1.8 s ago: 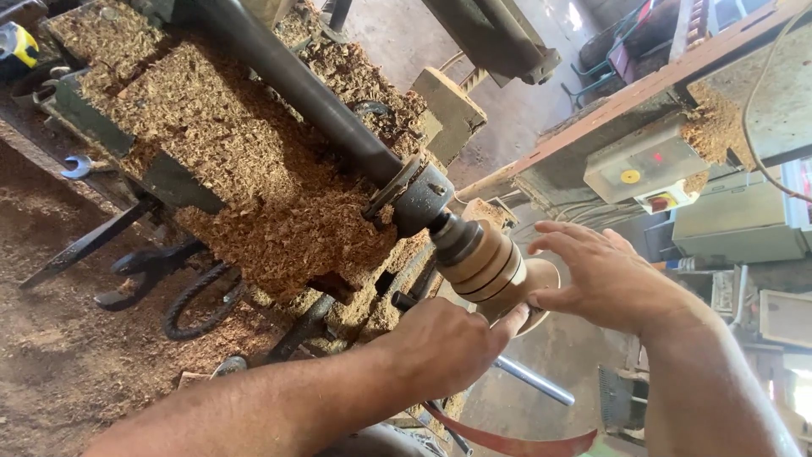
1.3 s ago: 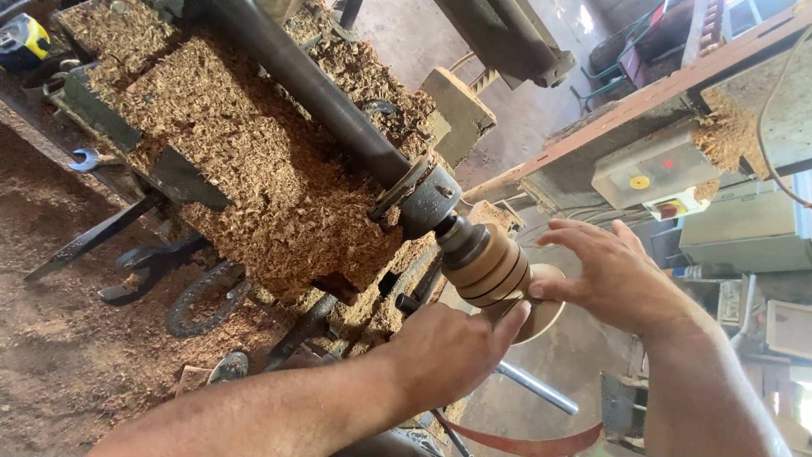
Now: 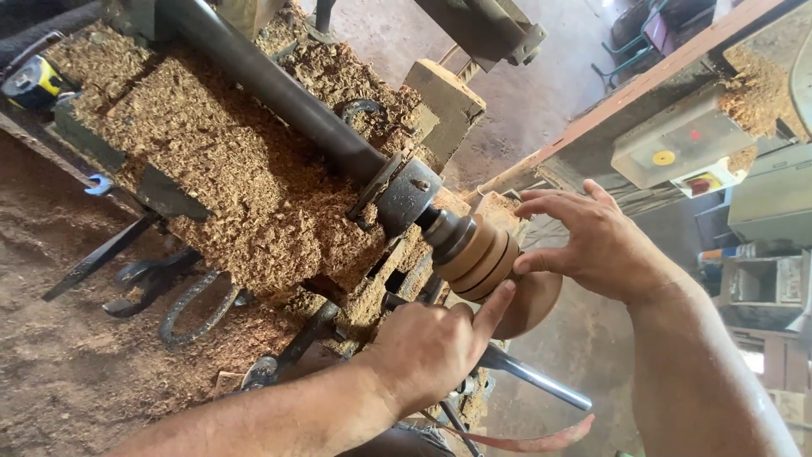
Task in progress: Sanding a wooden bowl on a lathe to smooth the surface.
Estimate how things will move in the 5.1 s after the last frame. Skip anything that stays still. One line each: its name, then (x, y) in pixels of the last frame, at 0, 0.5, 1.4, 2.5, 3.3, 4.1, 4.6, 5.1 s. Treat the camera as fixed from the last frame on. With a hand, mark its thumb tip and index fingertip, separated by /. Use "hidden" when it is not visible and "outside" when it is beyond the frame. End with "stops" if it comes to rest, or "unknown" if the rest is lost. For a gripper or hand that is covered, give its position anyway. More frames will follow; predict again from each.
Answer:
red-backed sandpaper strip: (520, 443) (521, 440) (414, 318) (514, 378) outside outside outside (626, 429)
left hand: (447, 334)/(506, 289) (456, 333)/(506, 282) (509, 325)/(523, 266) (482, 342)/(525, 284) outside/(542, 446) outside outside outside
right hand: (514, 266)/(515, 217) (514, 264)/(515, 226) (521, 248)/(533, 232) (541, 277)/(556, 255) outside outside (581, 432)/(593, 430) (610, 396)/(596, 371)

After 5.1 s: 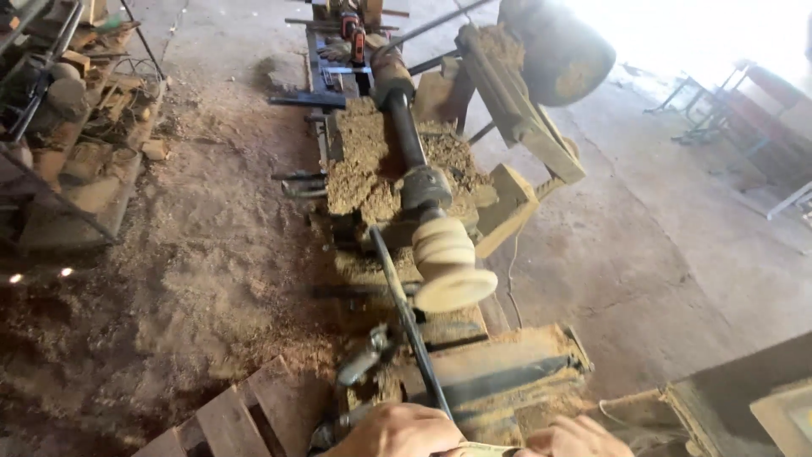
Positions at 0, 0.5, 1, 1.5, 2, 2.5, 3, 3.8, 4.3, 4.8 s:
red-backed sandpaper strip: (482, 451) (443, 243) (444, 244) (446, 246) (441, 244) (442, 246) (443, 248) (435, 234) (437, 229) (431, 226)
left hand: (463, 456)/outside (411, 250)/(403, 236) (436, 248)/(410, 203) (443, 257)/(418, 189) (437, 252)/(408, 184) (439, 253)/(409, 184) (440, 255)/(409, 185) (417, 238)/(405, 208) (409, 232)/(410, 225) (407, 219)/(402, 230)
right hand: (505, 456)/outside (474, 249)/(490, 261) (464, 243)/(483, 252) (455, 243)/(489, 245) (451, 240)/(485, 242) (452, 242)/(485, 247) (449, 242)/(472, 259) (450, 233)/(488, 232) (454, 226)/(489, 228) (448, 228)/(485, 235)

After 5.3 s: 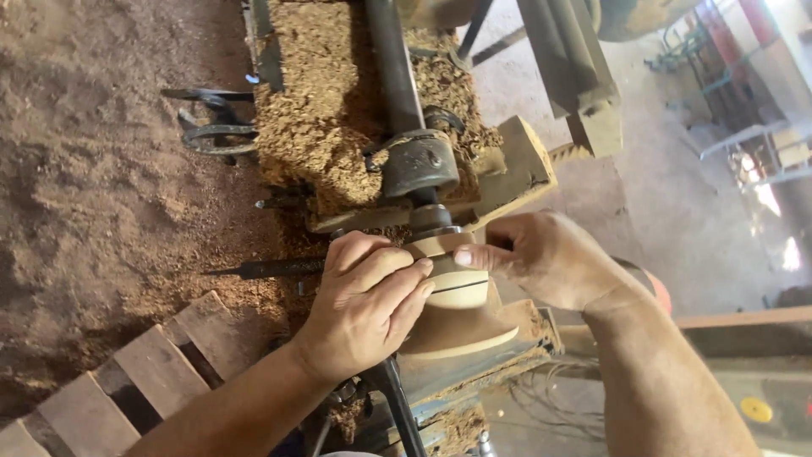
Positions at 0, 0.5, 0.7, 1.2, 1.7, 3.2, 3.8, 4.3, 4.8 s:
red-backed sandpaper strip: (444, 264) (453, 280) (454, 287) (462, 302) (450, 282) (463, 297) (454, 275) (459, 287) (466, 289)
left hand: (431, 282)/(429, 269) (444, 293)/(439, 281) (447, 295)/(438, 290) (456, 314)/(443, 308) (439, 294)/(431, 288) (439, 317)/(431, 313) (431, 278)/(425, 280) (441, 288)/(430, 289) (429, 278)/(419, 302)
right hand: (453, 257)/(521, 264) (464, 277)/(523, 281) (465, 283)/(510, 288) (470, 298)/(537, 299) (461, 281)/(504, 285) (488, 282)/(513, 291) (472, 259)/(473, 263) (486, 278)/(492, 289) (502, 285)/(507, 302)

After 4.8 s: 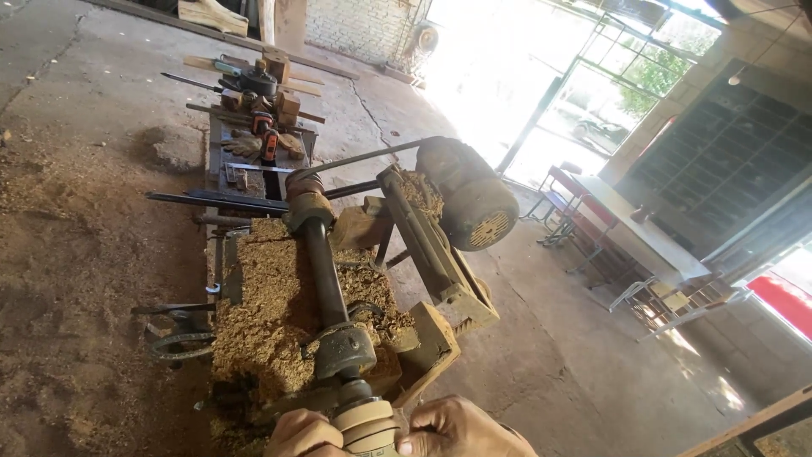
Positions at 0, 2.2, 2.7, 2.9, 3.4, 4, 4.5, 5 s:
red-backed sandpaper strip: (376, 447) hidden hidden (512, 431) outside outside outside outside

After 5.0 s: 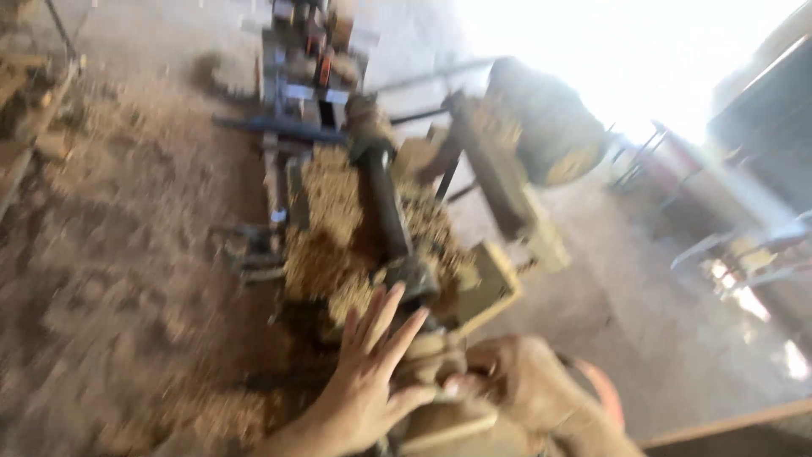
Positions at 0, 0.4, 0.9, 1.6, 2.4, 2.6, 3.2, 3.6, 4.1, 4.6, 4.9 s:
red-backed sandpaper strip: (443, 394) (443, 373) (440, 379) (446, 414) (433, 386) (431, 376) (425, 359) (430, 376) (426, 372) (425, 363) (425, 362)
left hand: (435, 395)/(423, 314) (430, 364)/(421, 302) (432, 372)/(421, 304) (435, 421)/(425, 326) (424, 389)/(409, 318) (422, 379)/(404, 310) (411, 362)/(403, 305) (419, 376)/(404, 309) (412, 391)/(405, 364) (393, 373)/(395, 371) (386, 375)/(396, 367)
right hand: (446, 387)/(458, 390) (449, 366)/(478, 371) (446, 374)/(473, 378) (451, 406)/(494, 423) (439, 376)/(488, 378) (438, 364)/(462, 374) (429, 344)/(467, 368) (437, 369)/(476, 383) (438, 363)/(478, 375) (441, 350)/(485, 365) (439, 348)/(488, 360)

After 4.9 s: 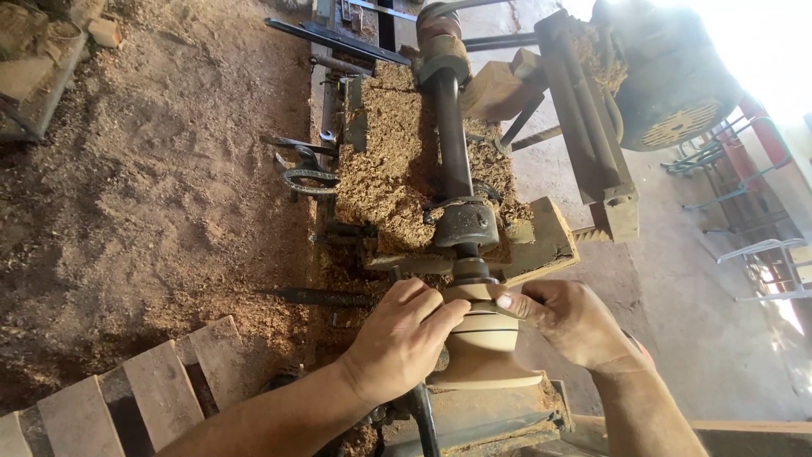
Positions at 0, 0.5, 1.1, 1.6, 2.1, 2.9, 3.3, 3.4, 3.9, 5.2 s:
red-backed sandpaper strip: (483, 307) (492, 314) (493, 308) (497, 317) (489, 307) (493, 313) (493, 306) (495, 306) (506, 324) (513, 377)
left hand: (443, 312)/(457, 307) (443, 320)/(476, 308) (451, 321)/(476, 307) (491, 370)/(483, 316) (488, 351)/(474, 308) (499, 375)/(482, 307) (465, 314)/(478, 307) (469, 314)/(482, 308) (478, 326)/(498, 319) (477, 379)/(488, 346)
right hand: (498, 296)/(548, 319) (504, 308)/(533, 332) (504, 304)/(532, 330) (510, 313)/(546, 337) (497, 295)/(542, 321) (507, 303)/(558, 327) (504, 295)/(557, 320) (506, 296)/(556, 321) (521, 328)/(530, 336) (571, 397)/(585, 405)

